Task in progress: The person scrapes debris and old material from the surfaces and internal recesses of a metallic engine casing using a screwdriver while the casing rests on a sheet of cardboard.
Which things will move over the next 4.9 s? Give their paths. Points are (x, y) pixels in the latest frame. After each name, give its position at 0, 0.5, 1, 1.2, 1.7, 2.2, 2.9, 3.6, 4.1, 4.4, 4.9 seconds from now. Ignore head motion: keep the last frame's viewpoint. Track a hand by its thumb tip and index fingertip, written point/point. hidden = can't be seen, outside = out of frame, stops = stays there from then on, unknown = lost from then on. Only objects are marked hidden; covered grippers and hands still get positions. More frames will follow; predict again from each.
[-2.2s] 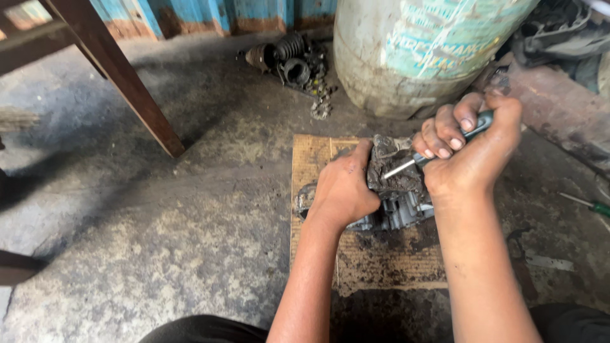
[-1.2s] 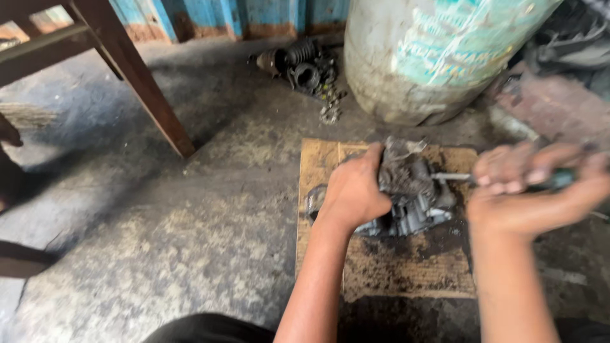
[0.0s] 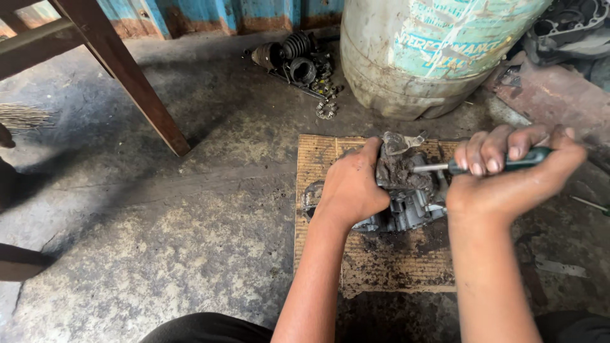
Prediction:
dark green-handled screwdriver: (478, 164) (460, 165) (458, 158) (458, 165) (459, 159) (471, 171) (479, 160) (452, 148) (404, 144) (408, 133) (416, 142)
grimy metal engine casing: (390, 190) (388, 191) (389, 190) (388, 190) (393, 191) (388, 190) (386, 194) (385, 193) (372, 194) (369, 194) (377, 195)
left hand: (373, 189)/(374, 143) (372, 190)/(372, 142) (374, 188)/(374, 149) (376, 186)/(375, 144) (377, 190)/(378, 143) (371, 183)/(366, 139) (370, 191)/(370, 143) (368, 192)/(370, 147) (360, 182)/(352, 138) (355, 181)/(351, 139) (367, 188)/(365, 145)
right hand: (572, 137)/(518, 161) (557, 140)/(493, 170) (554, 127)/(490, 164) (543, 118)/(495, 160) (548, 112)/(498, 151) (542, 116)/(502, 156) (567, 109)/(516, 151) (517, 80)/(486, 126) (467, 76)/(439, 112) (457, 72)/(424, 112) (477, 81)/(440, 120)

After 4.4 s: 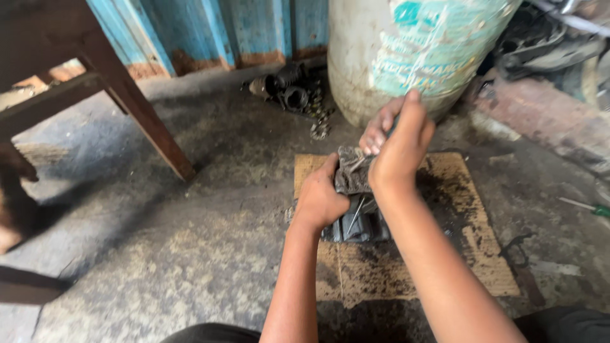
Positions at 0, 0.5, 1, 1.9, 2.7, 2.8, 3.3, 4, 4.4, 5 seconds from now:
dark green-handled screwdriver: (379, 145) (387, 152) (387, 164) (383, 169) (450, 222) (457, 228) (489, 253) (448, 253) (472, 184) (430, 168)
grimy metal engine casing: (356, 202) (364, 202) (361, 198) (367, 209) (365, 208) (361, 207) (368, 197) stops
left hand: (343, 191)/(338, 153) (354, 196)/(350, 158) (351, 198)/(349, 156) (363, 199)/(352, 159) (362, 199)/(354, 161) (356, 200)/(349, 159) (341, 194)/(333, 151) (352, 156)/(336, 157) (350, 153)/(331, 152) (349, 154)/(331, 151)
right hand: (413, 92)/(391, 126) (430, 99)/(404, 132) (431, 107)/(409, 140) (423, 123)/(400, 154) (414, 128)/(401, 148) (437, 141)/(428, 159) (501, 209)/(495, 231) (440, 207)/(431, 225) (508, 153)/(489, 184) (454, 134)/(444, 164)

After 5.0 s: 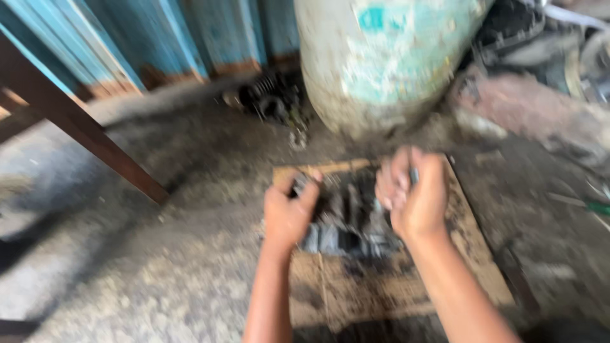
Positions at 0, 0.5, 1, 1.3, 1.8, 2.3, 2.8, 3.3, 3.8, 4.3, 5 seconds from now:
dark green-handled screwdriver: (398, 189) (433, 188) (433, 199) (470, 213) (452, 239) (397, 212) (398, 202) (423, 196) (412, 214) (388, 186) (398, 211)
left hand: (315, 175)/(298, 171) (317, 175)/(301, 172) (314, 175)/(302, 178) (313, 176)/(304, 183) (314, 175)/(299, 176) (313, 173)/(292, 171) (313, 172)/(294, 171) (312, 170)/(292, 169) (308, 174)/(296, 175) (309, 169)/(291, 169) (309, 171)/(296, 172)
right hand: (421, 150)/(413, 183) (475, 158)/(453, 191) (499, 175)/(466, 208) (533, 205)/(502, 228) (501, 211)/(457, 235) (469, 190)/(429, 219) (459, 159)/(427, 196) (489, 188)/(442, 216) (474, 199)/(424, 220) (460, 169)/(414, 193) (429, 189)/(401, 216)

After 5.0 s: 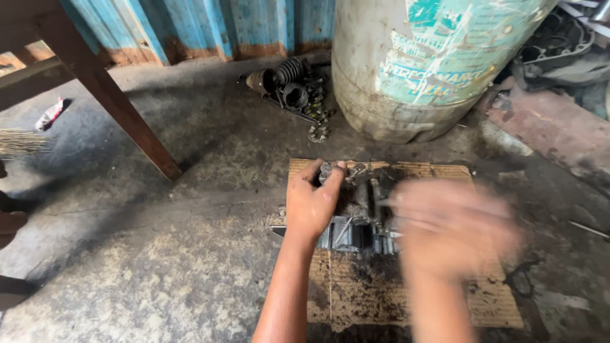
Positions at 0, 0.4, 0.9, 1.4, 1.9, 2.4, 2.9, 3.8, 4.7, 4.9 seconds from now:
dark green-handled screwdriver: (434, 213) (433, 190) (396, 158) (393, 144) (421, 109) (382, 151) (392, 166) (436, 126) (414, 169) (423, 187)
right hand: (472, 195)/(434, 219) (489, 157)/(452, 190) (427, 90)/(424, 121) (417, 67)/(412, 95) (444, 50)/(441, 79) (401, 78)/(399, 104) (414, 95)/(405, 121) (487, 70)/(462, 104) (458, 112)/(443, 144) (477, 123)/(465, 159)

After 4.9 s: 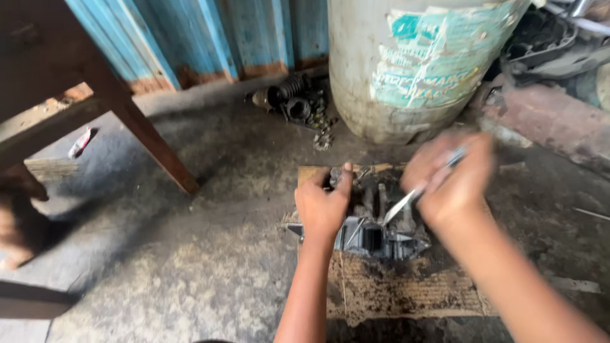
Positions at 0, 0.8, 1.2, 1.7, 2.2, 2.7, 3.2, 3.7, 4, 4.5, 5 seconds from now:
dark green-handled screwdriver: (424, 188) (459, 144) (454, 160) (439, 174) (431, 195) (440, 197) (445, 176) (438, 172) (477, 148) (419, 180) (464, 165)
right hand: (468, 127)/(460, 160) (509, 94)/(492, 123) (501, 126)/(484, 147) (491, 137)/(462, 163) (477, 148)/(460, 171) (493, 156)/(477, 178) (499, 144)/(480, 163) (492, 130)/(477, 155) (548, 110)/(514, 142) (472, 136)/(462, 164) (519, 130)/(497, 159)

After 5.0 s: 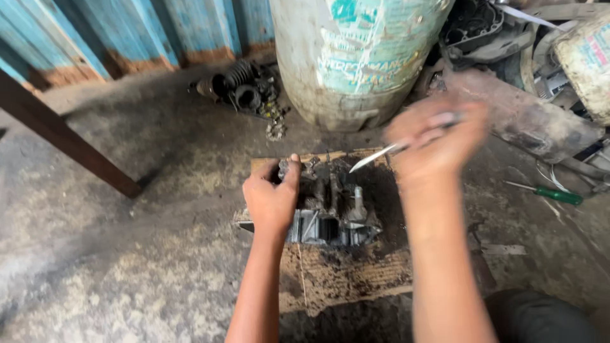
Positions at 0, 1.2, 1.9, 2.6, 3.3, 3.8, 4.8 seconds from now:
dark green-handled screwdriver: (404, 144) (384, 168) (407, 150) (367, 122) (347, 154) (400, 121) (399, 139)
left hand: (293, 160)/(283, 167) (296, 160)/(283, 169) (296, 156)/(282, 163) (294, 159)/(282, 163) (293, 155)/(278, 160) (290, 156)/(272, 160) (293, 155)/(285, 161)
right hand: (452, 105)/(433, 136) (433, 126)/(409, 153) (472, 99)/(445, 135) (398, 56)/(393, 93) (393, 72)/(384, 113) (446, 82)/(421, 111) (439, 85)/(420, 121)

